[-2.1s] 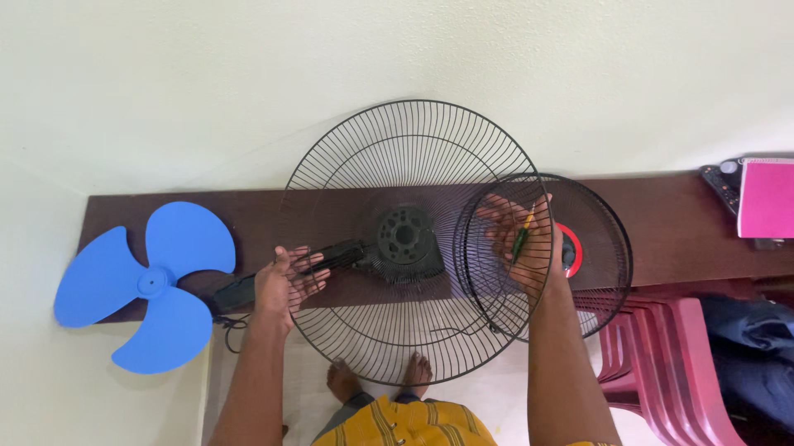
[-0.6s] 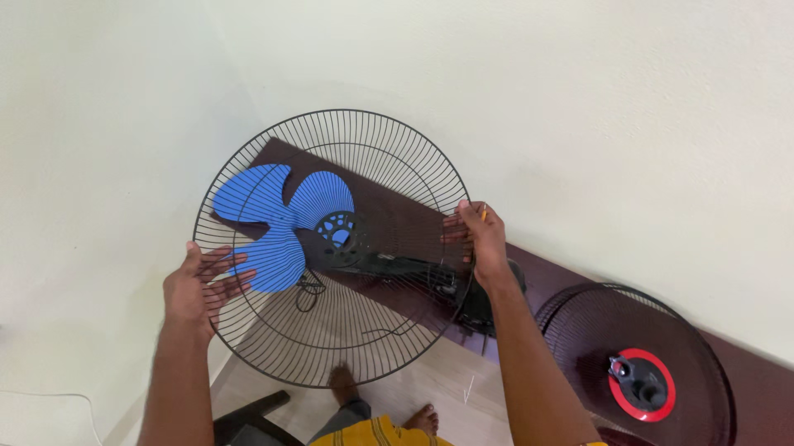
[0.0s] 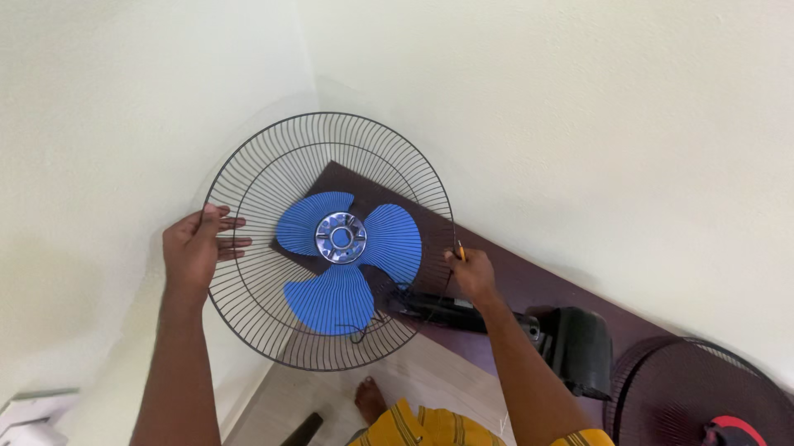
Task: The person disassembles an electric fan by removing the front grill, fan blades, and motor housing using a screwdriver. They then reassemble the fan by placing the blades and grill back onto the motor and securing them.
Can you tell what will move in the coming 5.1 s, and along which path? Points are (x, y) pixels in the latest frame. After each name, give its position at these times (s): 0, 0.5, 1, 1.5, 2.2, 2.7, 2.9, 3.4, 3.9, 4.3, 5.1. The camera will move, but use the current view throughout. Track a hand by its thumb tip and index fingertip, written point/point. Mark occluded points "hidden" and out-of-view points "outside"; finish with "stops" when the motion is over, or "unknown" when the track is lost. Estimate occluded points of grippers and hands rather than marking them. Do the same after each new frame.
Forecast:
black wire rear fan grill: (337, 238) (334, 208) (322, 201) (310, 184) (306, 188) (312, 189) (317, 190) (321, 190) (316, 187) (320, 186) (323, 195)
blue three-blade fan propeller: (346, 253) (346, 253) (346, 253) (346, 253) (346, 253) (346, 253) (357, 256) (359, 254) (355, 250) (373, 247) (420, 228)
green and yellow screwdriver: (462, 253) (426, 269) (400, 258) (393, 251) (382, 241) (371, 272) hidden hidden hidden hidden (448, 230)
left hand: (212, 204)/(231, 213) (248, 162)/(251, 161) (245, 162)/(242, 151) (239, 170)/(242, 146) (237, 163)/(231, 141) (236, 168)/(235, 146) (239, 163)/(242, 151) (243, 171)/(247, 151) (232, 169)/(237, 146) (231, 163)/(241, 144) (239, 164)/(247, 149)
right hand: (446, 254)/(450, 265) (417, 251)/(411, 255) (394, 238)/(390, 242) (384, 228)/(381, 232) (371, 243)/(368, 242) (377, 280)/(373, 270) (371, 300)/(382, 265) (369, 291)/(390, 269) (366, 289)/(384, 265) (385, 288)/(400, 261) (422, 248)/(442, 237)

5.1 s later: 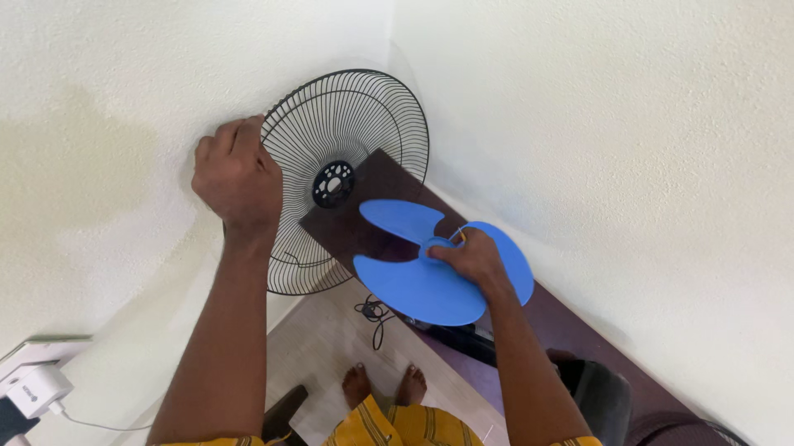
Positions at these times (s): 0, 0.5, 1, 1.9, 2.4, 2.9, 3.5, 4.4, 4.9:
black wire rear fan grill: (334, 183) (331, 189) (306, 178) (314, 189) (337, 194) (357, 219) (366, 232) (383, 248) (383, 248)
blue three-blade fan propeller: (437, 253) (377, 232) (360, 215) (348, 216) (424, 252) stops
black and red fan body with motor: (543, 369) (543, 369) (543, 369) (543, 369) (522, 346) (566, 354) (591, 365) (605, 365) (644, 375)
green and yellow screwdriver: (463, 238) (409, 244) hidden hidden hidden hidden hidden hidden hidden
left hand: (246, 136)/(257, 120) (250, 141)/(261, 120) (240, 139)/(248, 119) (234, 166)/(234, 157) (243, 179)/(244, 171) (261, 229)/(258, 221) (275, 250)/(266, 246) (383, 234)/(365, 206) (464, 263)/(464, 235)
right hand: (432, 253)/(455, 244) (384, 242)/(392, 236) (347, 240)/(376, 221) (350, 288)/(375, 234) (414, 322)/(430, 288) (462, 290)/(475, 250) (465, 282)/(480, 242) (459, 275)/(491, 242) (500, 278)/(544, 271)

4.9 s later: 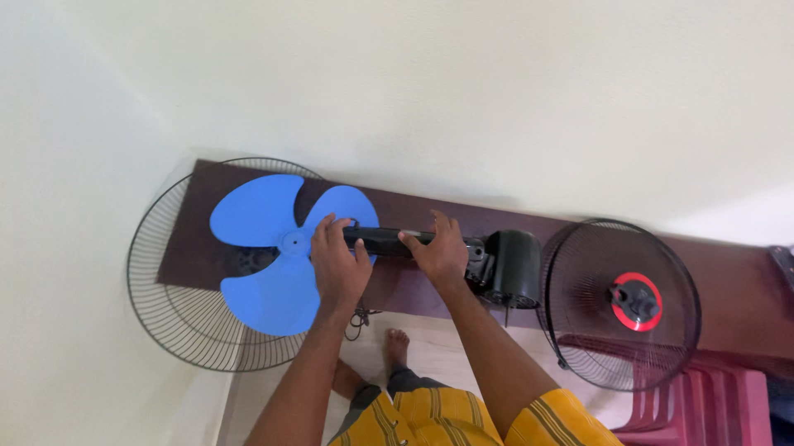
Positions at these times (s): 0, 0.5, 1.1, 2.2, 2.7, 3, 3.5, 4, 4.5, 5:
black and red fan body with motor: (447, 248) (452, 256) (419, 249) (424, 256) (424, 250) (431, 247) (438, 247) (442, 245) stops
left hand: (359, 242)/(344, 220) (451, 270)/(447, 245) (420, 292)/(427, 232) (432, 271)/(433, 233) (442, 263)/(445, 228) (447, 265)/(453, 237) (456, 265)/(461, 247) (462, 261)/(463, 246) (460, 256)/(471, 235) (384, 274)/(366, 253)
right hand: (401, 238)/(435, 212) (518, 246)/(523, 245) (480, 305)/(492, 238) (514, 280)/(498, 232) (522, 269)/(508, 230) (513, 251)/(514, 235) (524, 243)/(522, 245) (530, 240)/(534, 261) (532, 235)/(537, 253) (538, 230)/(543, 250)

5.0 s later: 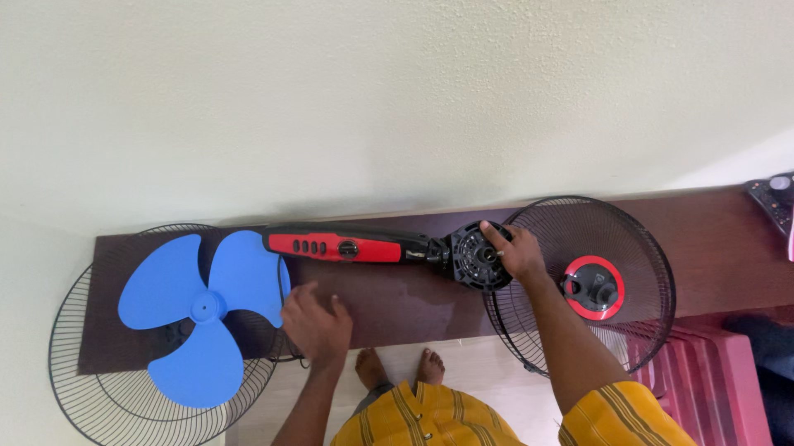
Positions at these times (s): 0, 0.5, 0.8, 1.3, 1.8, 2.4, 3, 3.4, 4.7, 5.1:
black power cord: (282, 300) (277, 307) (269, 310) (287, 315) (301, 338) (343, 367) (334, 360) (341, 351) (364, 317) (364, 304)
left hand: (334, 297)/(311, 280) (286, 310)/(272, 305) (288, 305)/(272, 298) (298, 299)/(288, 301) (323, 324)/(306, 315) (343, 295)/(338, 295) (338, 292)/(321, 267) (336, 270)/(326, 253) (320, 278)/(309, 302) (337, 270)/(308, 282)
right hand: (484, 226)/(495, 243) (480, 223)/(492, 241) (469, 222)/(486, 230) (470, 216)/(484, 232) (466, 215)/(485, 228) (462, 218)/(481, 228) (470, 217)/(483, 234) stops

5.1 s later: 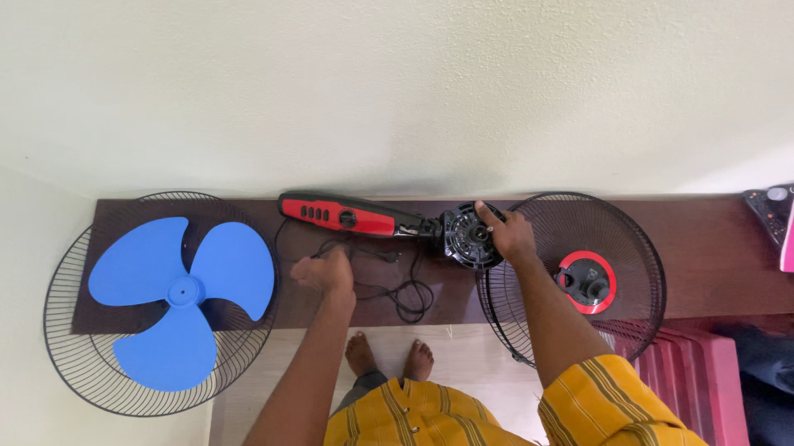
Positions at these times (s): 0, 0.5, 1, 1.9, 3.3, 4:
black and red fan body with motor: (390, 223) (387, 228) (401, 219) (369, 220) stops
green and yellow screwdriver: hidden (499, 221) (518, 230) (461, 208) (467, 199) (466, 201)
left hand: (339, 248)/(310, 258) (461, 270)/(448, 211) (473, 258)/(465, 200) (443, 270)/(423, 196) (463, 257)/(430, 194) (464, 258)/(430, 195)
right hand: (478, 203)/(491, 222) (481, 211)/(496, 223) (526, 226)/(515, 222) (455, 211)/(457, 206) (458, 202)/(464, 200) (458, 204)/(463, 202)

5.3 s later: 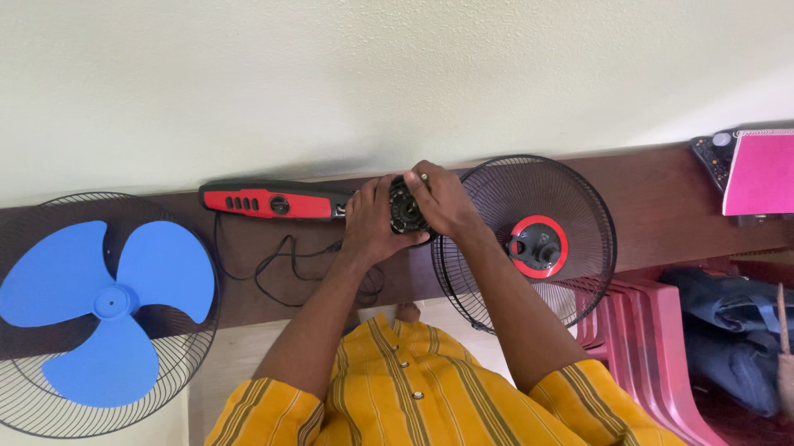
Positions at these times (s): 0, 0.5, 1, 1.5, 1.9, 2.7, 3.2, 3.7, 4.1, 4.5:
green and yellow screwdriver: (422, 180) (422, 174) (410, 186) (406, 182) (407, 186) hidden hidden (404, 186) (405, 187) (409, 175)
right hand: (410, 174)/(414, 180) (407, 172)/(405, 162) (417, 149)/(416, 190) (398, 151)/(393, 161) (404, 168)/(402, 167) (386, 171)/(398, 185) (406, 179)/(423, 170) (407, 187)/(409, 184) (395, 180)/(386, 162) (394, 177)/(391, 160)

